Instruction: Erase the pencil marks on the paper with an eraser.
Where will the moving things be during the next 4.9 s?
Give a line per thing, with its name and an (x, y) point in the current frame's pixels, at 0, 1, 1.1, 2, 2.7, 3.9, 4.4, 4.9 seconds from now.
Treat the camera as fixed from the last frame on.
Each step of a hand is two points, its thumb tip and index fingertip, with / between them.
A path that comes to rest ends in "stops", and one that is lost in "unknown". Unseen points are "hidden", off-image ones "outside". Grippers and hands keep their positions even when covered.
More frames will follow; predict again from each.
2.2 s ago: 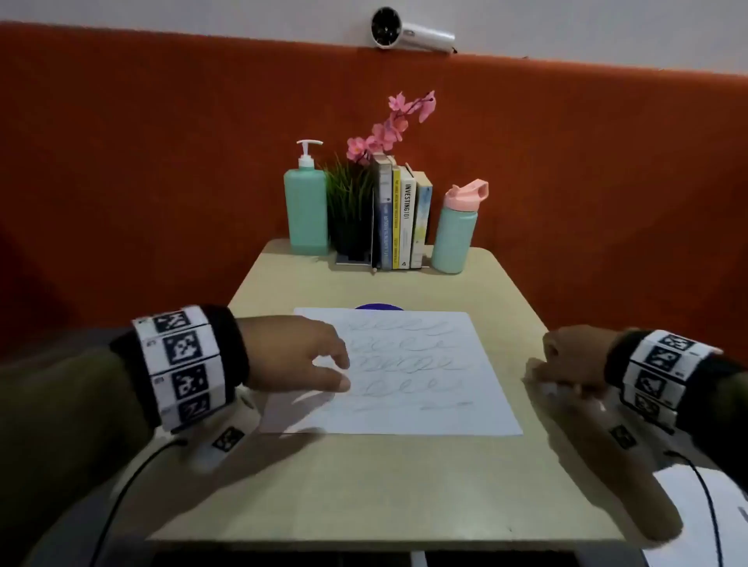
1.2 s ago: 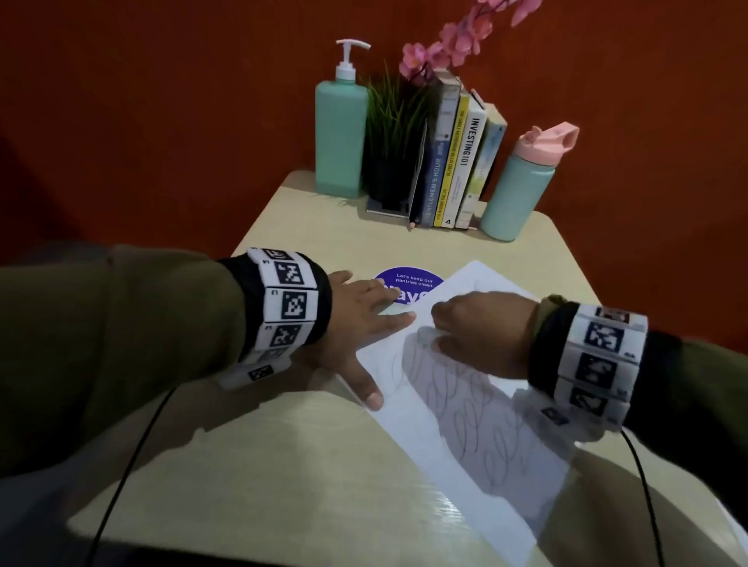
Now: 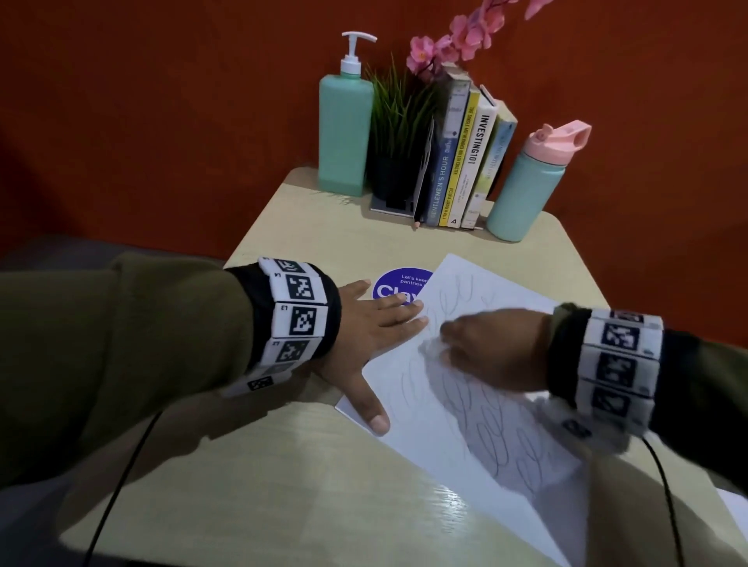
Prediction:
white paper sheet with pencil scribbles: (479, 395) (480, 396) (481, 395) (482, 398) (482, 400) (479, 411) stops
small white eraser: (434, 348) (395, 394) (404, 372) (430, 379) (413, 379) hidden hidden hidden
left hand: (385, 422)/(425, 314) (380, 427)/(421, 310) (380, 428)/(422, 310) (380, 430)/(421, 311) (378, 429)/(421, 312) (375, 439)/(429, 328) stops
right hand: (443, 361)/(448, 355) (412, 390)/(422, 386) (420, 376)/(435, 376) (435, 391)/(444, 384) (424, 386)/(434, 380) (431, 427)/(423, 414) (442, 406)/(443, 401) (433, 357)/(418, 348)

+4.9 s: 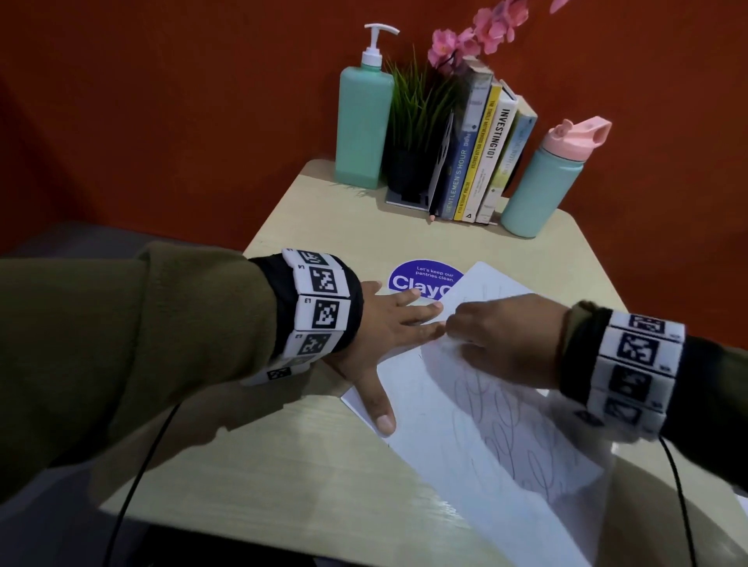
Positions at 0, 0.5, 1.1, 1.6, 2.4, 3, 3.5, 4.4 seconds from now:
white paper sheet with pencil scribbles: (491, 403) (490, 402) (492, 404) (491, 402) (492, 406) (492, 404) (475, 430) (477, 431)
small white eraser: hidden (406, 386) (436, 342) (409, 430) (396, 438) (414, 422) (448, 365) hidden
left hand: (388, 424)/(444, 320) (385, 426)/(442, 316) (383, 423)/(441, 317) (383, 429)/(441, 313) (380, 430)/(440, 314) (382, 427)/(441, 314) (412, 391)/(457, 301) (399, 394)/(460, 311)
right hand: (451, 345)/(434, 336) (417, 383)/(403, 372) (437, 344)/(442, 345) (416, 423)/(426, 414) (404, 426)/(415, 418) (429, 412)/(433, 403) (454, 366)/(456, 361) (473, 363)/(460, 357)

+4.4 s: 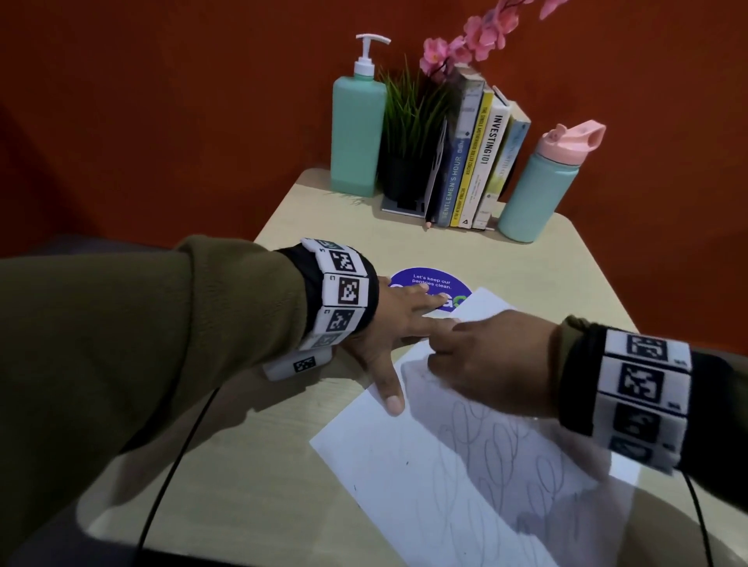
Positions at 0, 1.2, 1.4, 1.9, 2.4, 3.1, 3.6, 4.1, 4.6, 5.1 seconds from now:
small white eraser: hidden (451, 361) (427, 423) (425, 376) (493, 327) (447, 342) (448, 356) (463, 336) (444, 389) (481, 335)
left hand: (396, 406)/(457, 319) (395, 403)/(456, 315) (396, 403)/(455, 315) (394, 407)/(458, 316) (408, 391)/(453, 303) (406, 387)/(466, 311) (403, 389)/(460, 304) (404, 388)/(464, 305) (404, 386)/(456, 299) (406, 388)/(455, 299)
right hand: (471, 372)/(458, 366) (460, 366)/(455, 355) (431, 418)/(434, 410) (435, 374)/(444, 369) (496, 329)/(521, 336) (449, 338)/(433, 333) (453, 351)/(439, 351) (459, 345)/(445, 346) (447, 397)/(439, 398) (481, 335)/(473, 334)

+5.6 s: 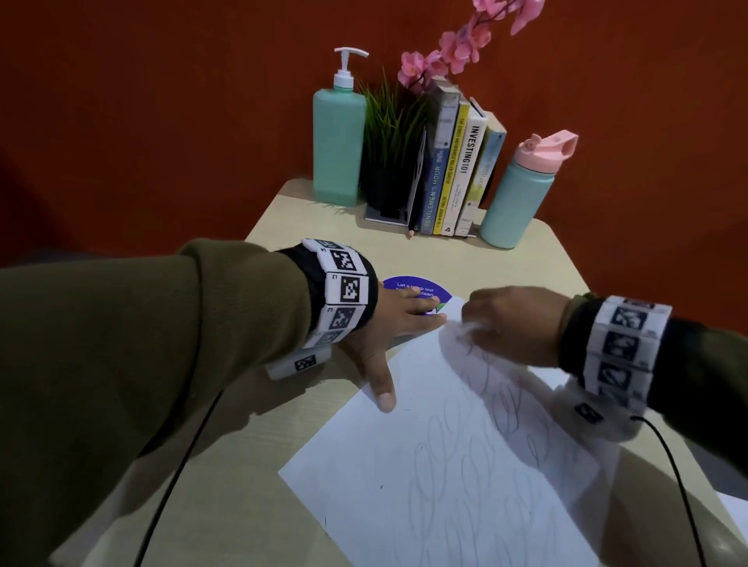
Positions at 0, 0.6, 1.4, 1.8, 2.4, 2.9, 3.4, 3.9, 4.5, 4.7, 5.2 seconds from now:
white paper sheet with pencil scribbles: (453, 454) (449, 455) (447, 451) (444, 447) (440, 444) (437, 442) (436, 442) (434, 443) (432, 443) (431, 444) (420, 437)
small white eraser: (466, 331) (475, 332) (464, 328) (466, 318) (461, 313) (464, 352) (480, 326) (458, 371) (471, 332) (446, 378) (489, 325)
left hand: (388, 398)/(440, 308) (430, 394)/(451, 308) (422, 393)/(450, 304) (418, 393)/(448, 301) (414, 389)/(447, 301) (413, 388)/(446, 300) (415, 388)/(448, 301) (413, 390)/(446, 301) stops
right hand: (468, 335)/(465, 332) (472, 341)/(471, 332) (466, 338)/(457, 310) (470, 322)/(479, 323) (466, 315)/(471, 318) (469, 352)/(470, 345) (482, 325)/(483, 321) (464, 369)/(466, 361) (481, 333)/(486, 332) (456, 376)/(455, 368) (494, 327)/(504, 328)

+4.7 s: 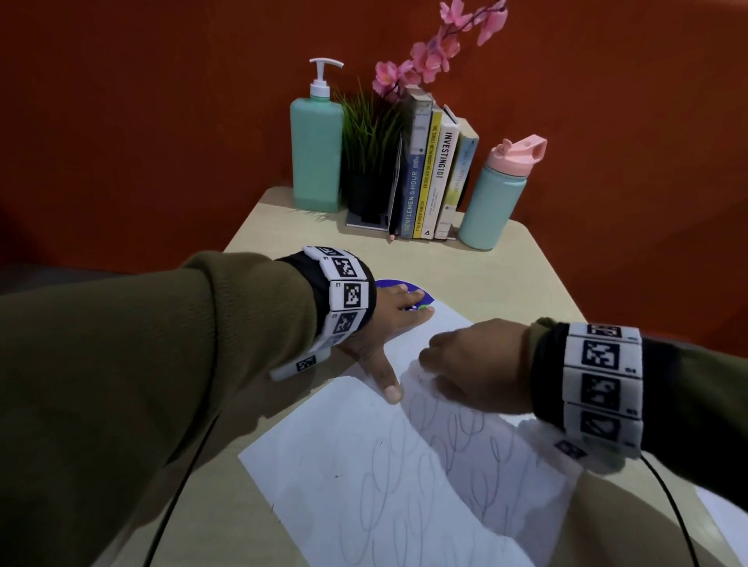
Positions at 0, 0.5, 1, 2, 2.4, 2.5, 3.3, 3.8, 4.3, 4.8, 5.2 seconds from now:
white paper sheet with pencil scribbles: (415, 444) (404, 437) (404, 432) stops
small white eraser: (428, 378) (468, 324) (456, 330) (437, 339) (427, 360) (436, 337) (441, 358) (428, 358) (417, 378) (428, 332) (419, 354)
left hand: (394, 392)/(426, 302) (398, 396)/(428, 307) (394, 396)/(428, 306) (394, 395)/(425, 303) (394, 395)/(424, 303) (393, 397)/(425, 303) (392, 398)/(423, 302) (392, 399)/(423, 302) (371, 401)/(405, 305) stops
right hand: (436, 376)/(436, 368) (473, 326)/(482, 327) (460, 330)/(465, 329) (445, 335)/(439, 333) (439, 359)/(434, 357) (446, 336)/(438, 333) (451, 358)/(449, 352) (437, 356)/(435, 353) (431, 378)/(435, 370) (434, 333)/(435, 326) (425, 357)/(425, 348)

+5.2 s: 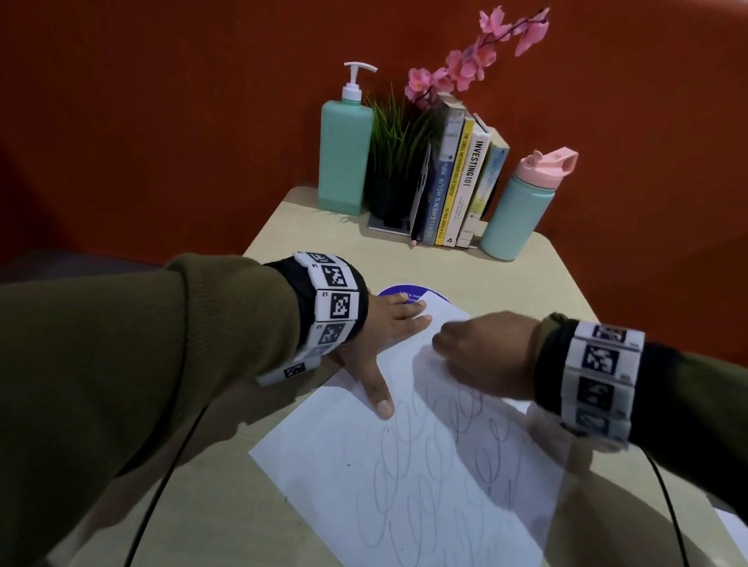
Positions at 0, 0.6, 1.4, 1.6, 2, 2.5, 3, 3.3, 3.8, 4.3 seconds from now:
white paper sheet with pencil scribbles: (421, 436) (423, 437) (429, 433) (427, 432) (432, 429) stops
small white eraser: (439, 361) (458, 348) hidden hidden hidden hidden hidden hidden hidden hidden
left hand: (388, 404)/(426, 311) (392, 404)/(425, 310) (390, 421)/(428, 321) (388, 420)/(427, 320) (392, 415)/(428, 317) stops
right hand: (446, 365)/(445, 356) (465, 355)/(469, 346) (468, 362)/(475, 355) (438, 412)/(449, 400) (451, 391)/(462, 384) (448, 359)/(459, 352) (427, 385)/(435, 375) (427, 386)/(437, 379) (462, 346)/(476, 347) (475, 338)/(494, 342)

